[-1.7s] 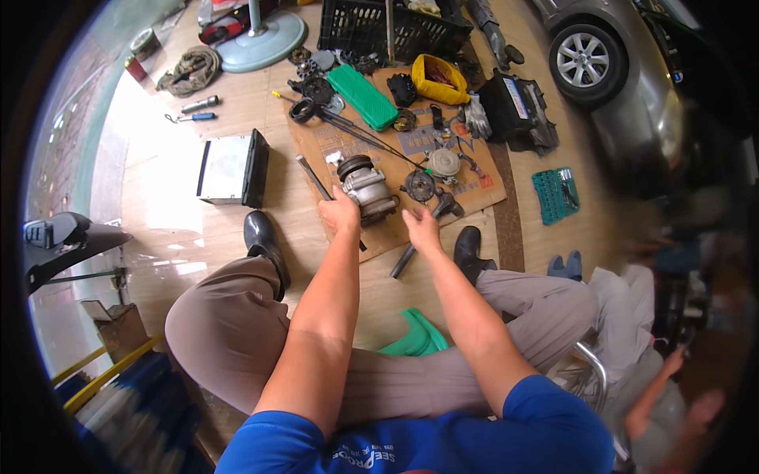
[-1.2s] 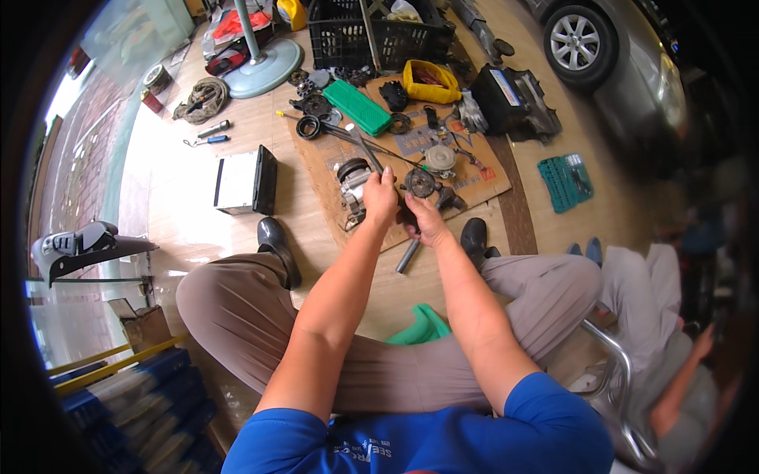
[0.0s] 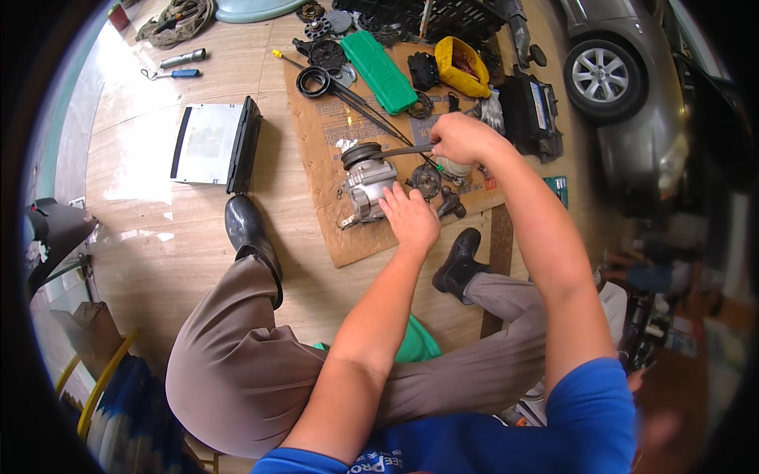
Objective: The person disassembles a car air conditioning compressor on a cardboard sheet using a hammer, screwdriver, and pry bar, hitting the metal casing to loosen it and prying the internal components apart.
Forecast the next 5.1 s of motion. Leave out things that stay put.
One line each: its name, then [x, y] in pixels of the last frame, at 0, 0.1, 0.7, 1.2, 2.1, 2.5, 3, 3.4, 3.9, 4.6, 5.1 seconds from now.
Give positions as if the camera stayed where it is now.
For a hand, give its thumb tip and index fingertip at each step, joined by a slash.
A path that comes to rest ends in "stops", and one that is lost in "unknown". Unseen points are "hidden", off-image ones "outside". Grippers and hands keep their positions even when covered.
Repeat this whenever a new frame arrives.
silver air conditioning compressor: [370, 181] [370, 181] [404, 199] [404, 199] [404, 199] [404, 199] [404, 199] [404, 199] [404, 199] [388, 193] [312, 186]
steel pry bar: [417, 149] [415, 146] [407, 120] [412, 119] [413, 122] [406, 121] [406, 123] [402, 144] [316, 119] [350, 181] [263, 208]
hammer with gray pipe handle: [435, 216] [435, 216] [426, 231] [427, 242] [535, 211] [513, 208] [516, 207] [609, 252] [634, 298] [653, 276] [652, 279]
left hand: [429, 206]/[413, 195] [425, 197]/[405, 182] [420, 128]/[408, 123] [424, 126]/[415, 121] [427, 128]/[416, 123] [420, 126]/[408, 120] [419, 127]/[410, 122] [416, 148]/[410, 144] [334, 117]/[318, 123] [390, 175]/[371, 162] [283, 179]/[273, 180]
right hand: [440, 150]/[440, 144] [430, 140]/[434, 134] [435, 209]/[438, 217] [425, 221]/[425, 227] [518, 152]/[517, 156] [494, 149]/[495, 150] [499, 145]/[495, 155] [606, 169]/[593, 183] [646, 208]/[630, 212] [653, 209]/[638, 202] [645, 203]/[631, 211]

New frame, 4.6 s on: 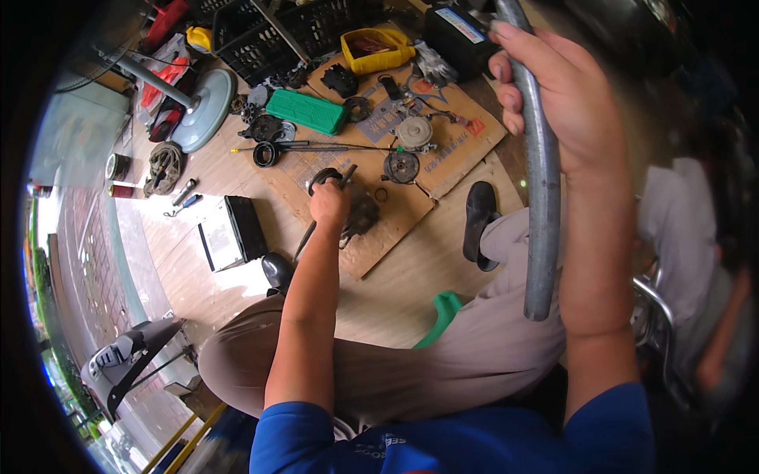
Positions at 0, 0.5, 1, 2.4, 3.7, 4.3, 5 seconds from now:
silver air conditioning compressor: [344, 206] [312, 226] [298, 235] stops
steel pry bar: [324, 210] [288, 259] [277, 180] [339, 184] [335, 182] [340, 182] [342, 181]
hammer with gray pipe handle: [538, 136] [485, 151] [501, 166] [461, 214] [437, 217] [436, 221] [457, 192]
left hand: [352, 187]/[335, 185] [290, 232]/[287, 235] [288, 185]/[286, 190] [353, 174]/[353, 174] stops
right hand: [502, 27]/[489, 40] [418, 45]/[429, 75] [445, 54]/[451, 82] [446, 169]/[447, 180] [412, 193]/[419, 195] [411, 195]/[418, 196] [440, 158]/[445, 164]

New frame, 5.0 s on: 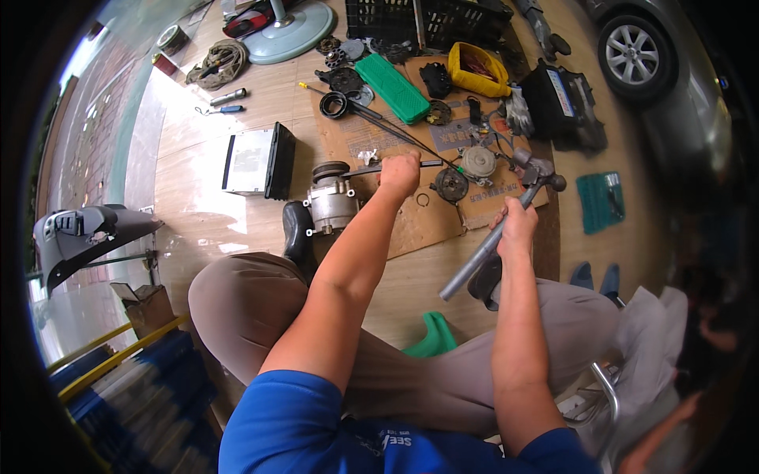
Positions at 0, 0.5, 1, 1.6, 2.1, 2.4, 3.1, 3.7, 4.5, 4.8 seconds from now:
silver air conditioning compressor: [332, 198] [332, 198] [332, 198] [344, 204] [388, 175] [390, 185] [381, 205] stops
steel pry bar: [393, 168] [393, 172] [397, 172] [398, 197] [447, 183] [426, 232] [397, 262] stops
hammer with gray pipe handle: [499, 231] [477, 244] [461, 236] [450, 233] stops
left hand: [410, 166]/[410, 163] [413, 174]/[414, 168] [313, 169]/[299, 169] [323, 192]/[313, 197] [361, 163]/[360, 163] [372, 183]/[371, 168] [357, 209]/[350, 187] stops
right hand: [508, 196]/[509, 203] [478, 216]/[477, 223] [469, 213]/[479, 218] [420, 207]/[429, 204] [467, 202]/[479, 205] [434, 259]/[444, 266] [398, 285]/[407, 291] stops

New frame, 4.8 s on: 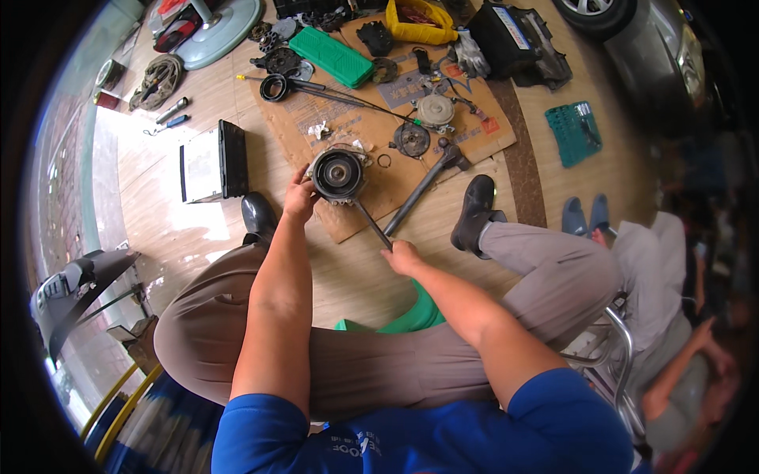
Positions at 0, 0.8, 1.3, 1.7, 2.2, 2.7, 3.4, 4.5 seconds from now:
silver air conditioning compressor: [339, 175] [330, 152] [358, 157] [357, 158] [358, 161] [357, 156] [360, 162] [372, 172]
steel pry bar: [375, 226] [374, 187] [412, 175] [407, 183] [399, 202] [425, 225] [408, 175] [370, 127]
left hand: [317, 183]/[310, 164] [309, 156]/[310, 152] [344, 156]/[330, 151] [368, 183]/[336, 141] [363, 192]/[338, 149] [362, 186]/[338, 142] [368, 192]/[342, 150] [398, 133]/[389, 108]
right hand: [382, 252]/[389, 255] [387, 219]/[397, 220] [423, 194]/[430, 197] [426, 200]/[427, 207] [415, 217]/[417, 222] [436, 229]/[447, 238] [421, 181]/[434, 193] [396, 90]/[394, 110]

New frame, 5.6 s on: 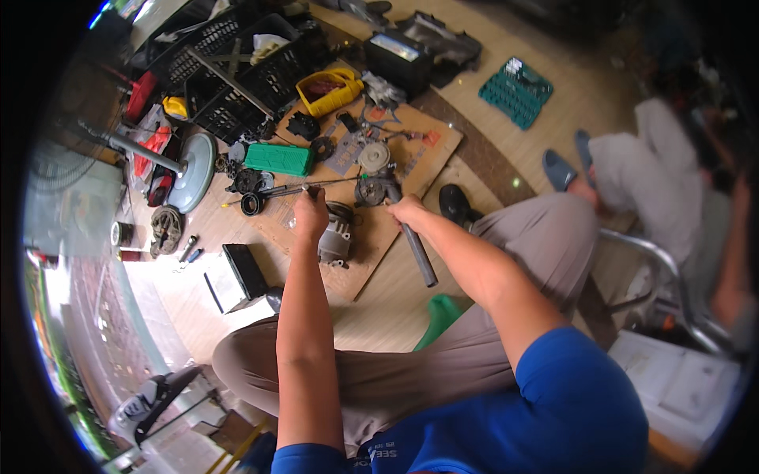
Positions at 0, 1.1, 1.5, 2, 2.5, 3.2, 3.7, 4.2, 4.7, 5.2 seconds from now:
steel pry bar: [314, 199] [312, 200] [315, 196] [324, 196] [312, 236] [363, 267] [366, 233] [359, 238] [349, 242] [363, 221]
hammer with gray pipe handle: [406, 228] [357, 206] [370, 202] [413, 196] [399, 207] stops
left hand: [323, 190]/[321, 192] [325, 191]/[323, 188] [326, 189]/[321, 189] [333, 200]/[321, 194] [342, 248]/[306, 227] [355, 250]/[321, 227] [360, 253]/[322, 227] [358, 254]/[322, 230] [340, 247]/[315, 221] [338, 239]/[315, 220]
right hand: [390, 207]/[394, 212] [319, 194]/[332, 186] [331, 193]/[341, 186] [390, 178]/[396, 178] [413, 186]/[414, 188] [341, 253]/[352, 251] [372, 245]/[376, 252] [358, 250]/[362, 254] [373, 254]/[384, 259] [379, 240]/[391, 240]

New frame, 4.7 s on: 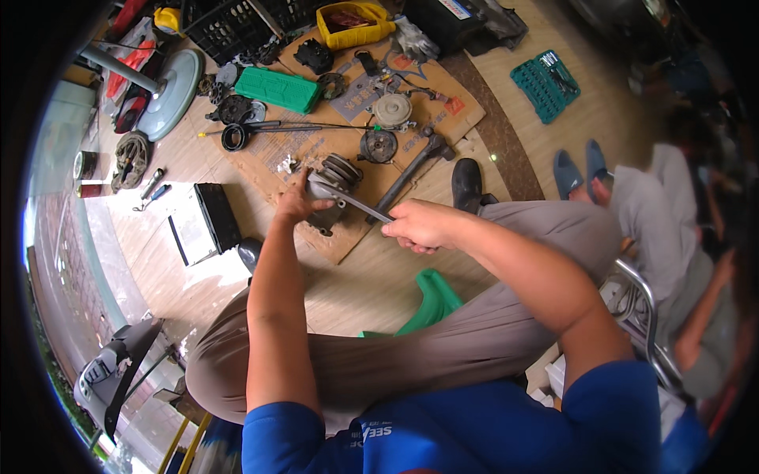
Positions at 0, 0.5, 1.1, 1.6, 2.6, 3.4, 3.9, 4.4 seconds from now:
silver air conditioning compressor: [330, 192] [327, 174] [312, 155] [311, 157] [317, 182] stops
steel pry bar: [362, 207] [377, 183] [363, 181] [349, 176] [329, 128] [343, 149] [350, 150] [356, 151]
hammer with gray pipe handle: [403, 178] [403, 178] [403, 178] [403, 178] [403, 178] [429, 183] [499, 212] [437, 232]
left hand: [334, 202]/[307, 167] [334, 193]/[311, 168] [312, 181]/[282, 150] [309, 181]/[287, 145] [349, 135]/[342, 123] [361, 150]/[355, 148] [368, 143]/[358, 142] [369, 148]/[367, 144]
right hand: [389, 227]/[401, 235] [392, 208]/[403, 210] [373, 197]/[378, 206] [355, 193]/[363, 196] [361, 95]/[350, 119] [420, 166]/[423, 172] [458, 205]/[471, 205] [417, 217]/[428, 221]

